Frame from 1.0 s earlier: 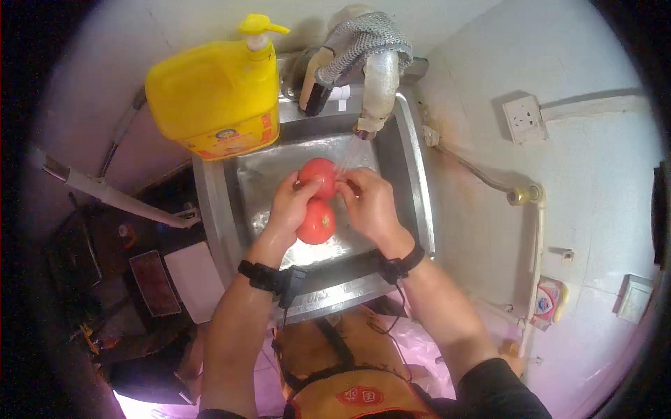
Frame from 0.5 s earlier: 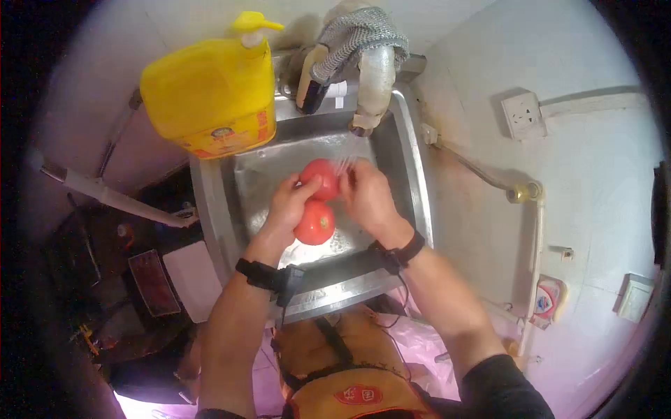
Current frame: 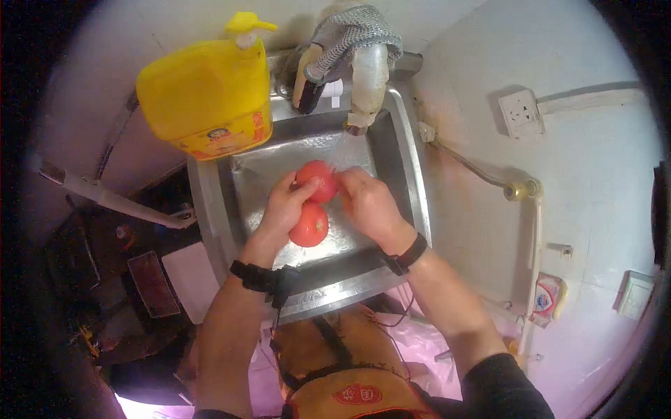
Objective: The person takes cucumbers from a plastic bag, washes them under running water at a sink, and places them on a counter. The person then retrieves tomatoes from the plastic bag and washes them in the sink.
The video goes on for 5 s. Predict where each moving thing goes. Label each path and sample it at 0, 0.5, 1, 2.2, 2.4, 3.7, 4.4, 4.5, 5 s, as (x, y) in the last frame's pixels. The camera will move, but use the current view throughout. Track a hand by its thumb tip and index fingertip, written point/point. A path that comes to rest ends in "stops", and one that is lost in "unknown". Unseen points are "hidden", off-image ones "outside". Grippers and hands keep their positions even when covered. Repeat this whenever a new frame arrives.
red tomato: (317, 181) (316, 183) (316, 179) (332, 180) (327, 181) (330, 166) (317, 187) (320, 192) (262, 237)
red tomato: (308, 225) (308, 226) (307, 224) (315, 217) (310, 220) (373, 196) (307, 221) (317, 226) (267, 272)
left hand: (316, 179)/(314, 175) (315, 180)/(313, 178) (318, 178)/(314, 172) (316, 173)/(324, 174) (313, 176)/(322, 174) (322, 146)/(339, 152) (307, 175)/(315, 181) (323, 180)/(330, 182) (242, 230)/(267, 235)
right hand: (341, 191)/(338, 180) (341, 181)/(342, 177) (336, 180)/(341, 178) (432, 258)/(428, 255) (403, 224)/(398, 208) (393, 183)/(374, 181) (336, 171)/(324, 169) (333, 181)/(326, 173) (342, 90)/(335, 95)

